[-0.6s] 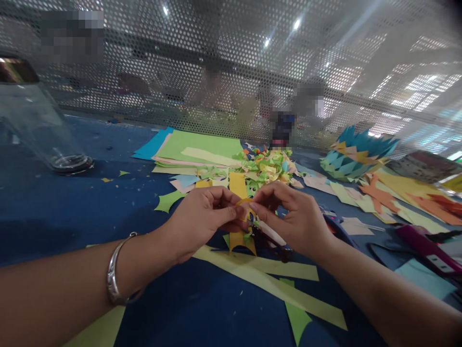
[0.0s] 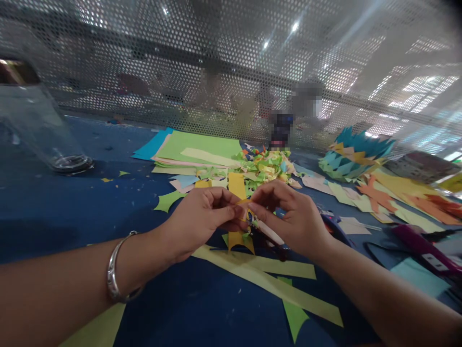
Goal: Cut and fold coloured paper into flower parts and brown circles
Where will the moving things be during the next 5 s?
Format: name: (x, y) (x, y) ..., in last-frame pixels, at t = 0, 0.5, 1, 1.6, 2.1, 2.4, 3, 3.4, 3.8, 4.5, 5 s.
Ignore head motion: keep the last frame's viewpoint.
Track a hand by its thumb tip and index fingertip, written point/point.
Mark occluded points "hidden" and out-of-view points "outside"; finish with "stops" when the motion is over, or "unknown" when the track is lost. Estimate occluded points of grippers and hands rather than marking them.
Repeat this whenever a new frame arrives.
left hand: (250, 209)/(245, 210) (250, 211)/(250, 208) (255, 221)/(254, 208) (241, 213)/(242, 215) (242, 214)/(241, 214) (243, 214)/(242, 217) (249, 196)/(252, 194) (248, 196)/(250, 196) (252, 203)/(254, 201) (247, 200)/(251, 203) (247, 204)/(250, 202)
right hand: (251, 208)/(254, 203) (253, 208)/(254, 205) (257, 209)/(258, 206) (253, 212)/(251, 210) (255, 212)/(254, 212) (254, 213)/(254, 214) (256, 211)/(253, 207) (251, 214)/(252, 207) (257, 210)/(255, 206) (263, 206)/(257, 205) (259, 210)/(254, 208)

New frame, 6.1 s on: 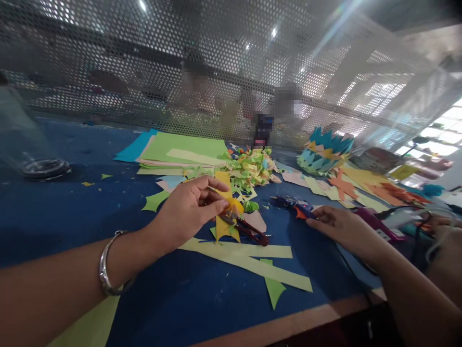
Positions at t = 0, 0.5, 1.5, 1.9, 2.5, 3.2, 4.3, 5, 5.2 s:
small yellow paper petal: (235, 205) (237, 209) (238, 218) (239, 229) (238, 232) (238, 233) (234, 209) (230, 202) (230, 203)
blue hot glue gun: (302, 207) (338, 208) (318, 217) (312, 226) (305, 238) (308, 238) (302, 200) (303, 206) (303, 206)
left hand: (230, 201)/(228, 193) (232, 206)/(231, 200) (236, 218)/(234, 221) (234, 224)/(239, 228) (232, 227)/(238, 232) (232, 230)/(237, 235) (228, 208)/(233, 210) (229, 199)/(231, 204) (231, 206)/(231, 206)
right hand: (307, 221)/(313, 220) (346, 220)/(351, 239) (320, 241)/(319, 253) unknown

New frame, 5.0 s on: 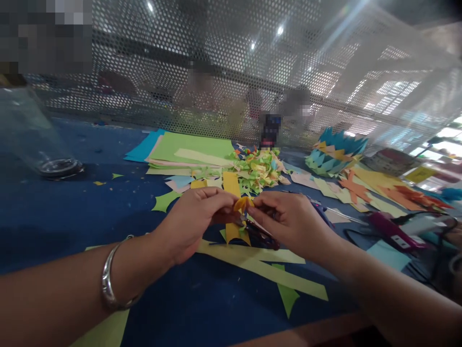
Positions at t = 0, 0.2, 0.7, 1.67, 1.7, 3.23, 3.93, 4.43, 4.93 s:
small yellow paper petal: (242, 204) (242, 205) (243, 203) (220, 223) (219, 222) (219, 215) (219, 215) hidden hidden
dark-handled thread snips: (262, 238) (262, 238) (262, 238) (250, 223) (251, 222) (256, 205) (261, 197) (278, 185) (262, 205)
pale yellow-green paper sheet: (105, 323) (105, 323) (105, 323) (105, 323) (105, 323) (105, 323) (165, 288) (208, 263) (219, 247)
left hand: (241, 201)/(243, 206) (243, 208)/(243, 208) (240, 208)/(240, 213) (221, 217)/(212, 224) (221, 216)/(212, 222) (213, 190)/(190, 199) unknown
right hand: (251, 210)/(261, 223) (248, 209)/(255, 221) (249, 209)/(250, 220) (256, 231)/(259, 232) (257, 229)/(260, 231) (257, 208)/(263, 214) (261, 203)/(269, 207) (267, 199)/(269, 188) (243, 217)/(249, 221)

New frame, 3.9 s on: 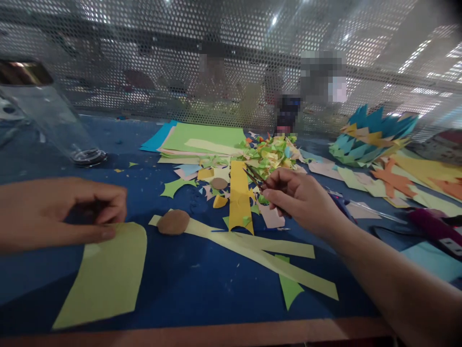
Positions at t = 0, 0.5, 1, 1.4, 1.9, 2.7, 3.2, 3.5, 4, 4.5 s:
dark-handled thread snips: (264, 184) (282, 171) (263, 192) (259, 189) (254, 193) (252, 198) (252, 199) (252, 200) (253, 203) (254, 206)
pale yellow-green paper sheet: (158, 257) (193, 245) (208, 230) (206, 221) (206, 216) (205, 219) (207, 222) (207, 228) (206, 234) (206, 242)
right hand: (265, 191)/(273, 196) (269, 186)/(273, 174) (242, 204)/(250, 208) (253, 195)/(253, 204) (250, 198)/(256, 208) (248, 204)/(262, 218) (249, 203)/(266, 220) (248, 203)/(266, 220) (248, 205)/(264, 222) (246, 208)/(262, 223)

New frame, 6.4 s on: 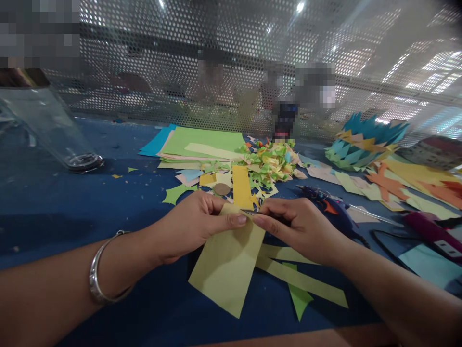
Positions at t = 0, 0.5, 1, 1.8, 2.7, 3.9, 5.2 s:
dark-handled thread snips: (260, 214) (259, 215) (259, 216) (259, 214) (257, 216) (255, 222) (267, 205)
pale yellow-green paper sheet: (228, 260) (228, 264) (229, 266) (237, 267) (238, 276) (233, 291) (133, 230)
left hand: (251, 221)/(249, 233) (253, 224)/(250, 235) (252, 221)/(248, 224) (251, 218)/(245, 227) (255, 224)/(243, 235) (256, 234)/(240, 243) unknown
right hand: (255, 218)/(273, 233) (254, 219)/(272, 233) (253, 220)/(270, 233) (254, 218)/(274, 232) (254, 221)/(272, 233) (251, 228)/(267, 240) (258, 209)/(274, 214)

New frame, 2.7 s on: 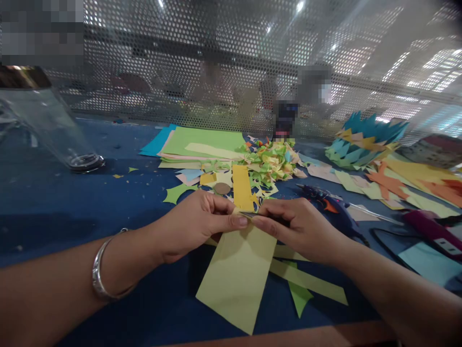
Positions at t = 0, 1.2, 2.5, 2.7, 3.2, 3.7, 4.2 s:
dark-handled thread snips: (257, 215) (255, 220) (267, 204) (267, 205) (265, 221) (268, 236) hidden
pale yellow-green paper sheet: (238, 273) (233, 287) (135, 228) stops
thin pale paper sliver: hidden hidden hidden hidden (246, 191) (240, 182) (249, 215)
right hand: (254, 220)/(272, 232) (251, 226)/(267, 238) (258, 208)/(274, 213) (261, 211)/(276, 216) (259, 224)/(265, 223) (266, 217)/(265, 208) (260, 228)/(249, 220)

